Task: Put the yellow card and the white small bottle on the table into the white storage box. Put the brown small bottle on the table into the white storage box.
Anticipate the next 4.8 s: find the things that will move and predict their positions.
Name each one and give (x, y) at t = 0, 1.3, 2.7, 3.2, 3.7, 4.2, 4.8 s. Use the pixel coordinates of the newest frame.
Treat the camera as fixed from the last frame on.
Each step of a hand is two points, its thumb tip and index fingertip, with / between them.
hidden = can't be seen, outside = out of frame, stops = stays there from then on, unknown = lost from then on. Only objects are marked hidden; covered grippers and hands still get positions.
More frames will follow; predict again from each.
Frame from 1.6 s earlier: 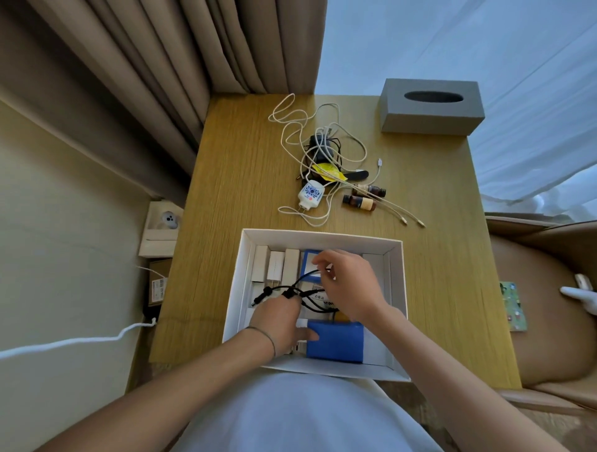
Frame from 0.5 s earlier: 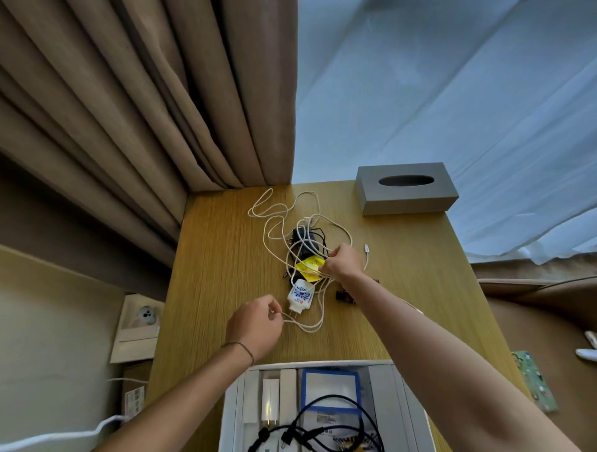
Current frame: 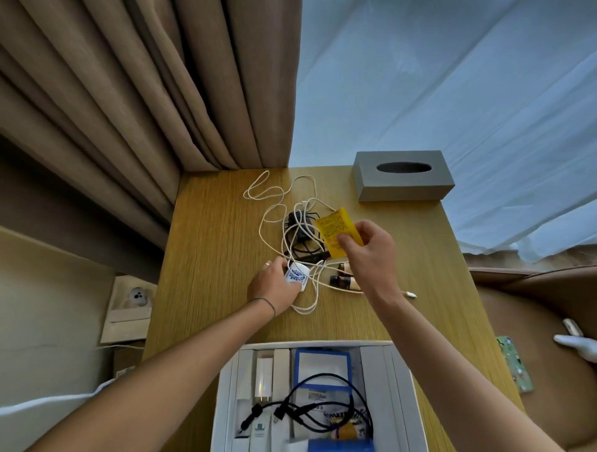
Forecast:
yellow card packet: (338, 232) (323, 413) (325, 418) stops
small white bottle with blue pattern: (297, 275) (283, 374) (264, 448) stops
small brown bottle with tan label: (345, 282) (345, 282) (345, 282) (355, 272) (399, 263) (407, 283) (310, 380)
small dark brown bottle: (345, 267) (345, 267) hidden hidden (360, 266) (364, 245) (273, 328)
left hand: (299, 280)/(288, 265) (298, 375)/(286, 363) (304, 309)/(305, 323) (337, 264)/(339, 269) (360, 268)/(358, 256) (370, 257)/(363, 245) (284, 335)/(280, 327)
right hand: (338, 235)/(339, 236) (326, 394)/(317, 388) (356, 278)/(352, 279) (351, 278)/(359, 279) (396, 260)/(395, 262) (399, 289)/(399, 280) (305, 380)/(308, 380)

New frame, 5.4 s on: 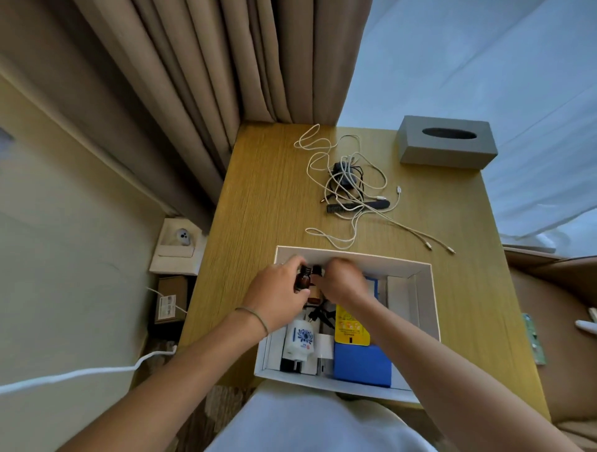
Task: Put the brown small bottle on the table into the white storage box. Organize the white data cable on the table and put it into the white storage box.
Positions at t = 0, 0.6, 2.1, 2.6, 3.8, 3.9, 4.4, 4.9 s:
small brown bottle with tan label: (315, 289) hidden (320, 313) stops
small dark brown bottle: (303, 279) (318, 275) (316, 283) stops
white data cable: (364, 205) (364, 205) (378, 154) (403, 117) (319, 242) (318, 245) (336, 271) (339, 274)
left hand: (308, 287)/(308, 262) (337, 302)/(327, 290) (387, 154)/(389, 128) (398, 123)/(422, 95) (326, 202)/(328, 228) (323, 219)/(327, 226) (296, 270)/(308, 269) (333, 282)/(321, 276)
right hand: (309, 274)/(323, 283) (350, 272)/(344, 276) (381, 150)/(376, 149) (420, 81)/(401, 87) (346, 287)/(330, 281) (352, 283)/(336, 284) (377, 281)/(366, 277) (360, 270)/(355, 263)

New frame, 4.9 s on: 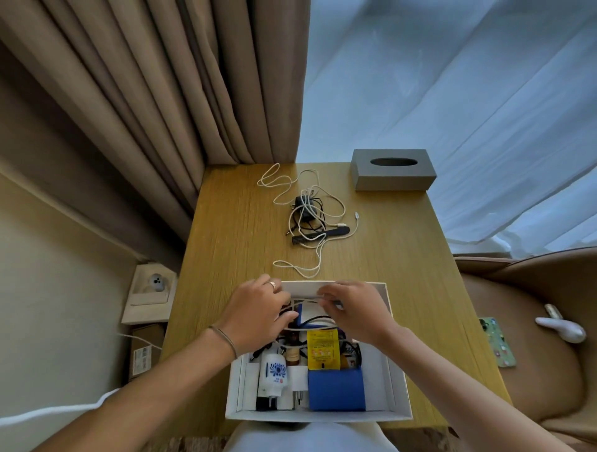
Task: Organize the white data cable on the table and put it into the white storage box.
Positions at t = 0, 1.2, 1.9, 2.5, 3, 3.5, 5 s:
white data cable: (306, 303) (315, 315) stops
long white data cable: (300, 212) (327, 230) (241, 188) (266, 214) (216, 191) (217, 208) (248, 216)
left hand: (296, 312)/(285, 307) (322, 238)/(319, 250) (197, 138)/(223, 153) (293, 228)/(291, 219) (205, 163)/(243, 167) (211, 187)/(223, 216) (256, 207)/(278, 235)
right hand: (321, 297)/(317, 290) (358, 230)/(347, 227) (266, 211)/(271, 231) (283, 211)/(296, 235) (242, 209)/(247, 243) (264, 232)/(264, 250) (270, 196)/(279, 217)

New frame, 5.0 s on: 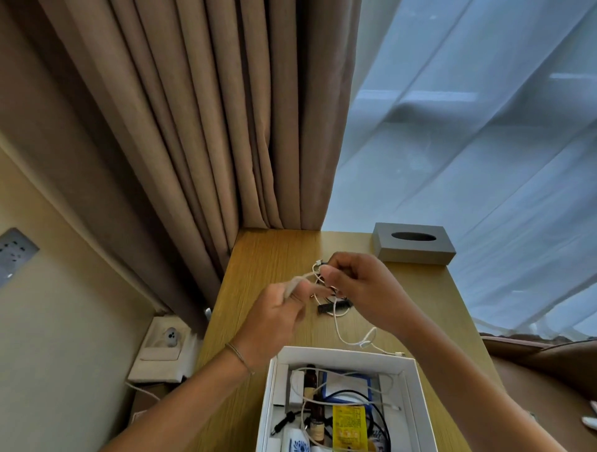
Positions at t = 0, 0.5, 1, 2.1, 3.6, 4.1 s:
long white data cable: (298, 284) (269, 298) (315, 299) (317, 316) (329, 355) (353, 411)
left hand: (308, 278)/(321, 303) (266, 237)/(283, 267) (334, 295)/(330, 324) (314, 291)/(320, 331) (352, 355)/(334, 380) (367, 417)/(347, 410)
right hand: (319, 269)/(325, 287) (274, 351)/(287, 374) (333, 241)/(341, 258) (325, 281)/(329, 297) (328, 333)/(333, 340) (380, 368)/(370, 366)

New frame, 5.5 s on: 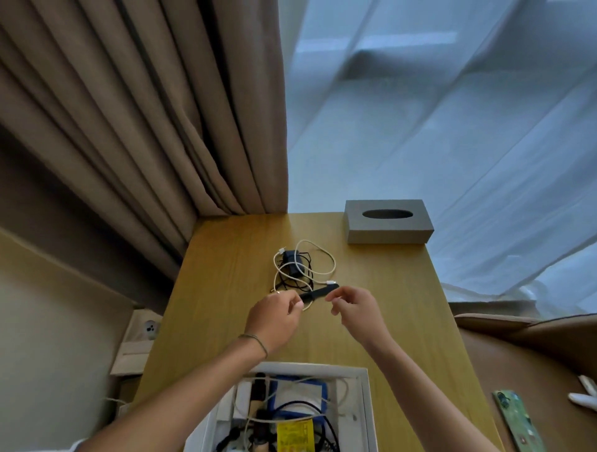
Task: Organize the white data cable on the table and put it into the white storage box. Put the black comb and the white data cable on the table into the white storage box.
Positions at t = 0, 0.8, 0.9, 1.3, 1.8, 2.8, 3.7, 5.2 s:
short looped white data cable: (304, 268) (304, 268) (304, 268) (302, 274) (300, 273) (299, 289) (294, 416) hidden
black comb: (312, 294) (318, 295) (310, 291) (267, 296) (272, 317) hidden (306, 424) (306, 424)
left hand: (300, 299)/(301, 311) (305, 300)/(309, 291) (299, 297)/(302, 291) (267, 289)/(270, 298) (263, 315)/(268, 328) (278, 404)/(279, 365) (254, 416)/(265, 415) (247, 291)/(253, 288)
right hand: (334, 299)/(324, 300) (340, 275)/(332, 276) (336, 266)/(328, 268) (306, 270)/(307, 261) (305, 276)/(305, 281) (304, 267)/(294, 271) (304, 387)/(303, 404) (289, 265)/(300, 258)

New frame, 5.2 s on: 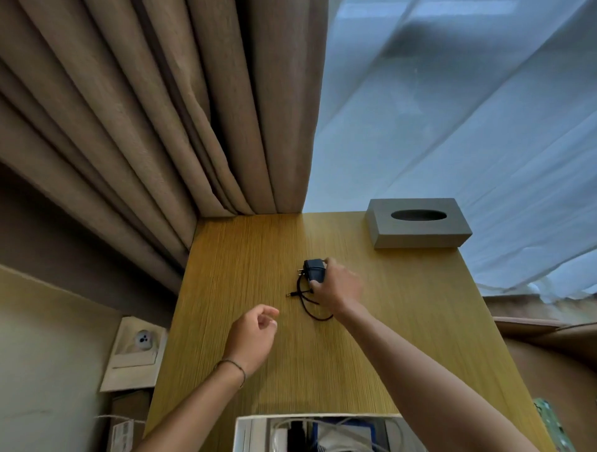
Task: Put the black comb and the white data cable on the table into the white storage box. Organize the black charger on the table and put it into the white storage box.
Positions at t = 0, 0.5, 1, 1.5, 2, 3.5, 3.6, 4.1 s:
black charger with cord: (314, 271) (299, 276) (293, 341) (296, 391) (327, 387) outside outside (261, 380)
left hand: (272, 317)/(279, 313) (260, 296)/(266, 282) (301, 326)/(299, 327) (310, 393)/(307, 382) (330, 385)/(333, 383) outside outside (275, 449)/(301, 366)
right hand: (314, 279)/(325, 270) (299, 288)/(309, 252) (318, 355)/(319, 297) (438, 351)/(427, 344) (386, 444)/(375, 352) (435, 343)/(422, 350) (431, 337)/(420, 327) (353, 406)/(343, 429)

